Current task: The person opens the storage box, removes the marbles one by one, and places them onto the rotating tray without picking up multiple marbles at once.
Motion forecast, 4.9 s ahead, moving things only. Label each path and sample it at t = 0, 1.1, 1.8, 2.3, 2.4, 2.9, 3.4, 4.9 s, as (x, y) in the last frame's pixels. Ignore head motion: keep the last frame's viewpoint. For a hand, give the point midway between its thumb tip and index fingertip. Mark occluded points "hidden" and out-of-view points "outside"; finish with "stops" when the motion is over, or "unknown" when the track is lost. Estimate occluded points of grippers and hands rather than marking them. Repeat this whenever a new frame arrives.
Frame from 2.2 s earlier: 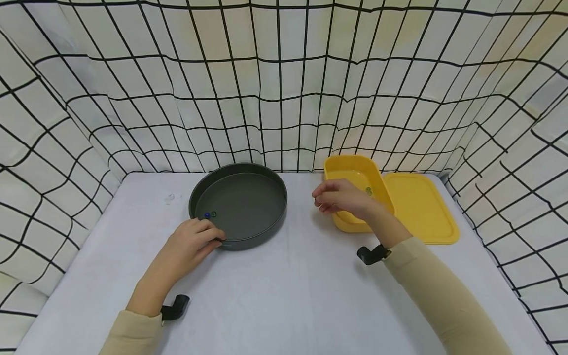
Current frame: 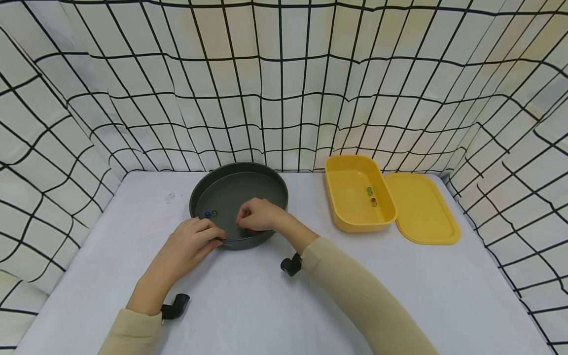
dark green glass marble: (241, 230) hidden (226, 188) stops
right hand: (228, 224) (251, 207) (301, 197) (327, 197) (332, 198) (340, 207) (336, 214) (336, 210)

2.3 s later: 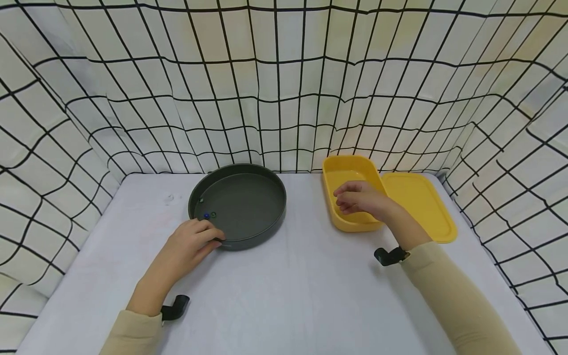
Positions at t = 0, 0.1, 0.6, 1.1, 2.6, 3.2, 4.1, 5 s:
yellow-green glass marble: hidden hidden hidden hidden hidden hidden (311, 205) (273, 210)
right hand: (324, 197) (329, 198) (338, 207) (333, 214) (333, 210) (326, 202) (301, 202) (264, 209)

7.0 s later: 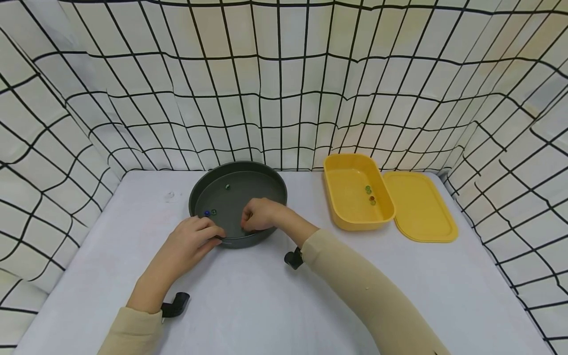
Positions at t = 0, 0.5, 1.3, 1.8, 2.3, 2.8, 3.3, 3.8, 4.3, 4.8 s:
yellow-green glass marble: (243, 231) (209, 217) stops
right hand: (234, 228) (233, 220) (287, 199) (324, 196) (340, 201) (337, 210) (335, 216) (332, 216) (332, 208) (329, 198)

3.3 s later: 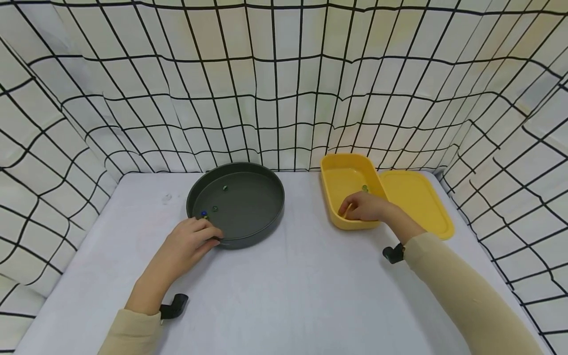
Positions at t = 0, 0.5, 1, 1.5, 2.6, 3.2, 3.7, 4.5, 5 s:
yellow-green glass marble: hidden hidden hidden hidden (305, 206) (279, 207) hidden hidden hidden
right hand: (333, 215) (329, 216) (329, 208) (326, 198) (291, 199) (267, 201) (252, 203) (227, 216) (224, 225)

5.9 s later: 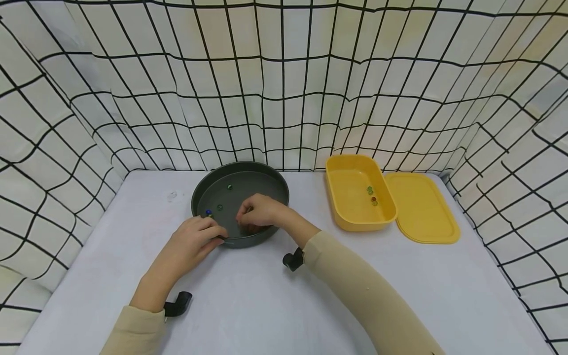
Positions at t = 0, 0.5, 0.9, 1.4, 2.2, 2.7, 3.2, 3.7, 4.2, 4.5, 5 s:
green glass marble: hidden hidden hidden hidden hidden hidden hidden (342, 205) (341, 194) (335, 192) (310, 192)
right hand: (230, 221) (254, 205) (287, 200) (323, 198) (334, 214) (333, 217) (330, 214) (329, 201) (330, 189) (322, 189) (297, 190)

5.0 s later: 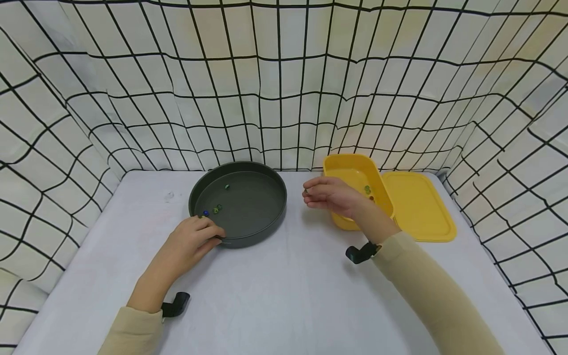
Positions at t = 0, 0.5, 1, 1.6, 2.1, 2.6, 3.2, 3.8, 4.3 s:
green glass marble: (305, 191) (272, 195) (248, 202) (237, 212) (236, 221) (229, 219) stops
right hand: (294, 189) (264, 195) (241, 200) (230, 210) (230, 220) (230, 214) (270, 192) (325, 185) (352, 194)

